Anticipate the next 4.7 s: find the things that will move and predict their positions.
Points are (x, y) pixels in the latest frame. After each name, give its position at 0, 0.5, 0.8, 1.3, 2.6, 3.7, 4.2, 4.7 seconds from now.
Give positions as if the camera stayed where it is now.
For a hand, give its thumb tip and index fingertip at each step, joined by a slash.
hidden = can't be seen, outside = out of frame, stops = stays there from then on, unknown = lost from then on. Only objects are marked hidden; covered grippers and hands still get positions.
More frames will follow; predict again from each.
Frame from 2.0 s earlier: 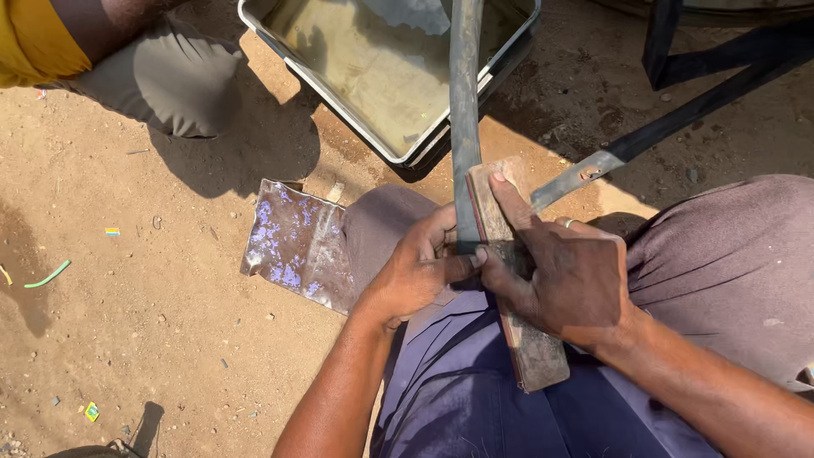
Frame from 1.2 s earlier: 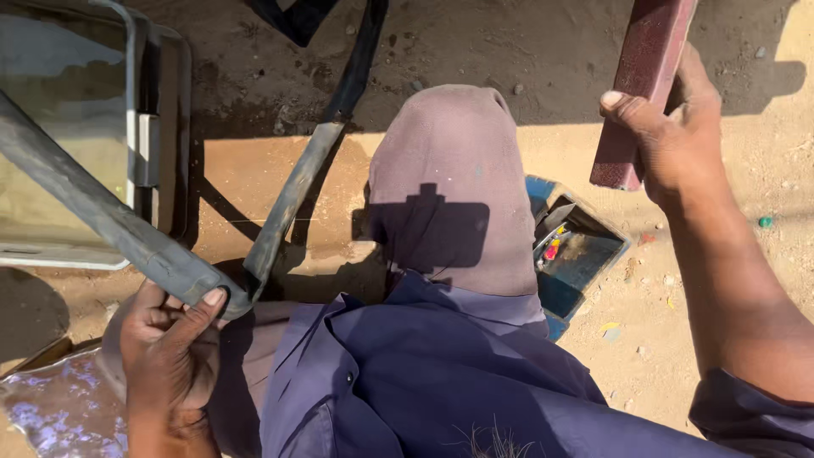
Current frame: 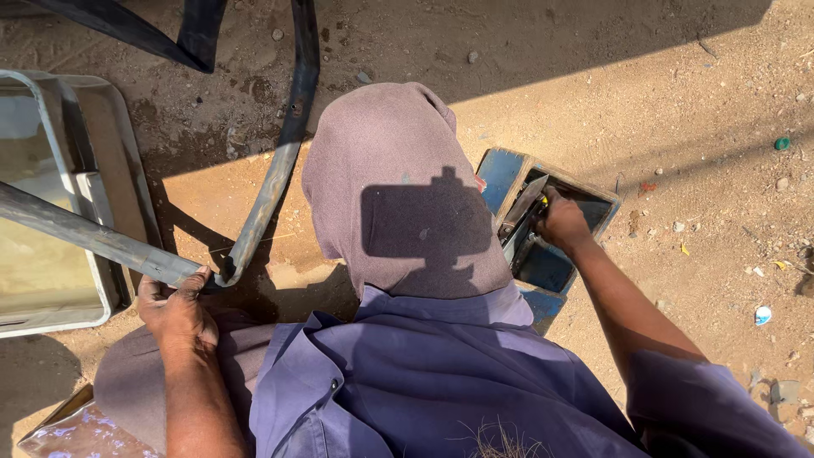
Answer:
long black bicycle inner tube: (203, 275) (198, 276) (190, 271) (203, 263) outside stops
wide grey rubber strip: hidden hidden (550, 180) (661, 69) (243, 290) (38, 362) (90, 329) (126, 334)
large metal scissors: (519, 216) (519, 216) (519, 216) (519, 216) hidden (325, 270) (269, 281) (252, 291)
left hand: (201, 271)/(168, 258) (181, 278)/(149, 259) (169, 283)/(130, 267) (171, 246)/(106, 225) (228, 298)/(221, 266) (53, 368)/(29, 351) (98, 339)/(96, 299) (133, 319)/(129, 288)
right hand: (526, 215)/(547, 188) (524, 204)/(526, 190) (563, 188)/(574, 189) (726, 109)/(725, 95) (354, 183)/(331, 153) (376, 298)/(382, 281) (328, 320)/(345, 301) (301, 332)/(322, 316)

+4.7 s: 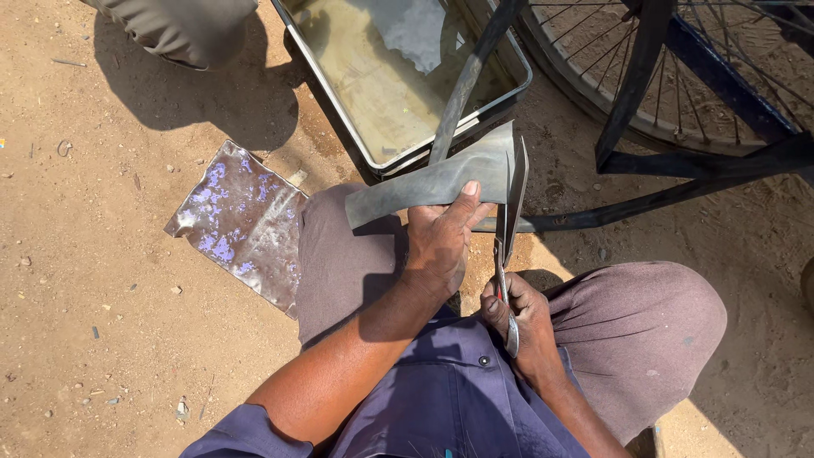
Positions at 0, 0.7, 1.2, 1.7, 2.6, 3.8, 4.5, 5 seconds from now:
wide grey rubber strip: (439, 182) (442, 149) (459, 164) (491, 204) (518, 236) hidden hidden hidden
small square grey rubber patch: hidden hidden hidden hidden (476, 299) (501, 222) (512, 232) (509, 230)
large metal scissors: (505, 248) (494, 277) (484, 282) (487, 308) (580, 277) (540, 288) (516, 298) (511, 295)
left hand: (472, 186)/(470, 167) (463, 200)/(460, 172) (468, 209)/(454, 147) (428, 262)/(487, 223) (471, 300)/(535, 263) (515, 233)/(514, 211) (528, 243)/(521, 216) (508, 239)/(509, 210)
right hand: (483, 299)/(485, 305) (483, 331)/(499, 333) (476, 338)/(493, 341) (501, 374)/(512, 366) (563, 347)/(549, 321) (515, 346)/(557, 337) (499, 345)/(531, 345) (493, 351)/(532, 329)

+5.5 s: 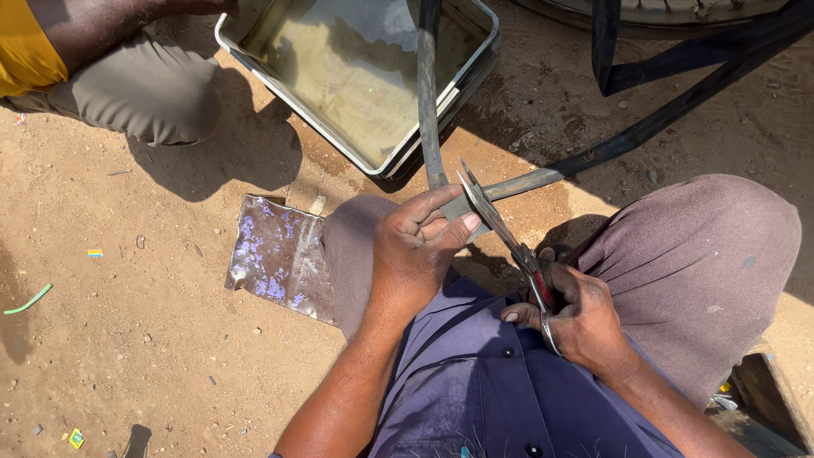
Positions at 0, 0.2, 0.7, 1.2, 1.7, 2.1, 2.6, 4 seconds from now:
small square grey rubber patch: (463, 216) (460, 212) (478, 212) (462, 207) (471, 212) (466, 212) (461, 222) (448, 227)
left hand: (474, 222)/(461, 193) (467, 215)/(460, 180) (480, 220)/(476, 193) (473, 213)/(465, 179) (472, 225)/(463, 195) (472, 227)/(465, 199) (466, 219)/(460, 190) (458, 223)/(445, 186)

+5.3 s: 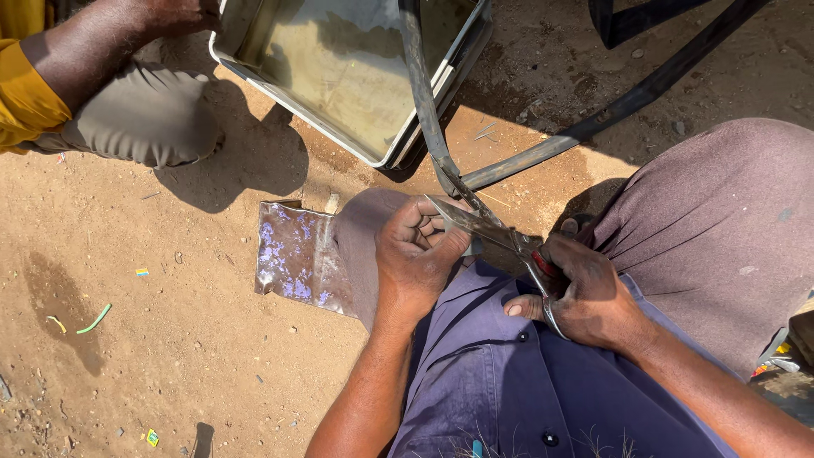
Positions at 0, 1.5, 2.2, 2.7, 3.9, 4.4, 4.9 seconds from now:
wooden sanding block with red abrasive: hidden hidden hidden hidden (783, 199) outside outside
small square grey rubber patch: (466, 239) (443, 211) (407, 188) (428, 196) (389, 212) (412, 201) (413, 212)
large metal scissors: (515, 242) (524, 242) (730, 324) (677, 306) hidden hidden hidden
left hand: (466, 226)/(459, 209) (440, 207)/(421, 185) (410, 202)/(414, 195) (426, 207)/(426, 195) (384, 220)/(385, 208) (402, 214)/(405, 201) (416, 229)/(414, 214)
right hand: (510, 321)/(547, 280) (527, 313)/(565, 300) (692, 331)/(709, 337) (649, 313)/(662, 313) (721, 230)/(778, 225) outside outside

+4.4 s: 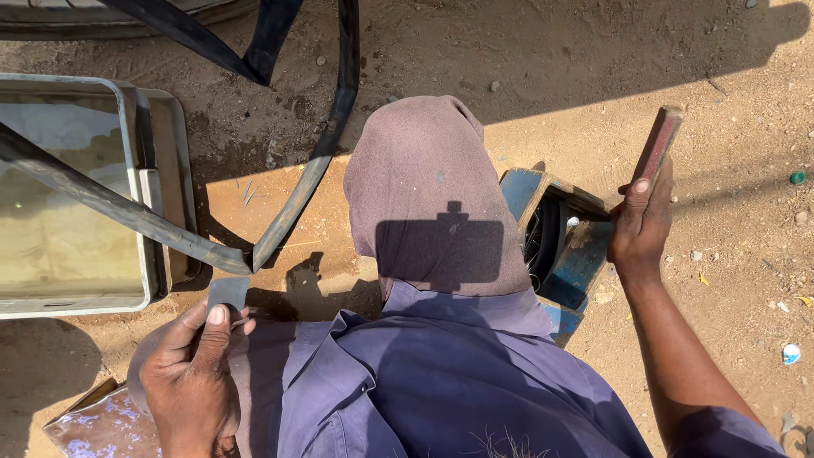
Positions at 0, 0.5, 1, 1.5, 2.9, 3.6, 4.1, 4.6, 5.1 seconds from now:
wooden sanding block with red abrasive: (649, 165) (588, 158) (260, 188) (307, 305) (313, 324) (315, 322) (268, 214) (293, 237) (304, 272)
small square grey rubber patch: (228, 295) (235, 304) (302, 272) (223, 269) (209, 271) hidden hidden (263, 265) (274, 267)
left hand: (220, 315)/(221, 298) (245, 321)/(240, 305) (292, 289)/(291, 268) (262, 292)/(271, 272) (267, 301)/(266, 275) (273, 297)/(264, 271) (302, 301)/(295, 267) (290, 295)/(277, 258) (283, 304)/(276, 268)
right hand: (627, 194)/(644, 171) (605, 160)/(577, 137) (230, 188)/(238, 123) (265, 281)/(248, 205) (275, 296)/(252, 229) (269, 298)/(246, 228) (246, 231)/(245, 166) (261, 231)/(259, 165) (281, 282)/(264, 212)

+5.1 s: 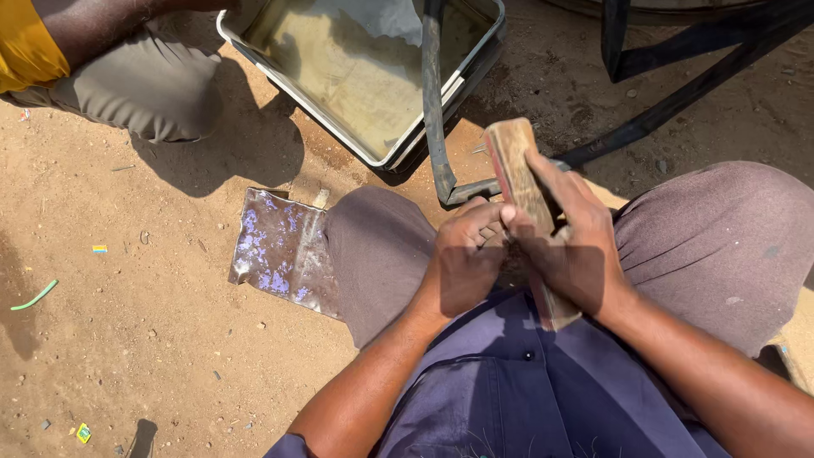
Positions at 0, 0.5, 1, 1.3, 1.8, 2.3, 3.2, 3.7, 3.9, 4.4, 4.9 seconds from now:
wooden sanding block with red abrasive: (532, 223) (575, 136) (510, 280) (523, 232) (524, 196) (584, 138) (543, 202) (575, 139) (524, 219) (573, 125) (518, 273)
small square grey rubber patch: (498, 204) (510, 212) (467, 181) (455, 180) (502, 218) (501, 210) (519, 224) (503, 213) (503, 215) (504, 220) (482, 176)
left hand: (495, 236)/(510, 205) (499, 227)/(502, 211) (475, 220)/(483, 213) (472, 217)/(481, 210) (489, 230)/(496, 223) (498, 223)/(507, 210) (507, 237)/(518, 223) (501, 233)/(505, 212) (498, 241)/(504, 212) (498, 237)/(497, 208) (487, 222)/(495, 203)
right hand: (511, 218)/(534, 157) (537, 158)/(578, 109) (495, 223)/(517, 159) (507, 207)/(534, 144) (507, 194)/(531, 141) (554, 155)/(591, 109) (531, 198)/(554, 146) (548, 160)/(580, 117) (507, 219)/(530, 163) (540, 149)/(576, 102) (505, 220)/(528, 154)

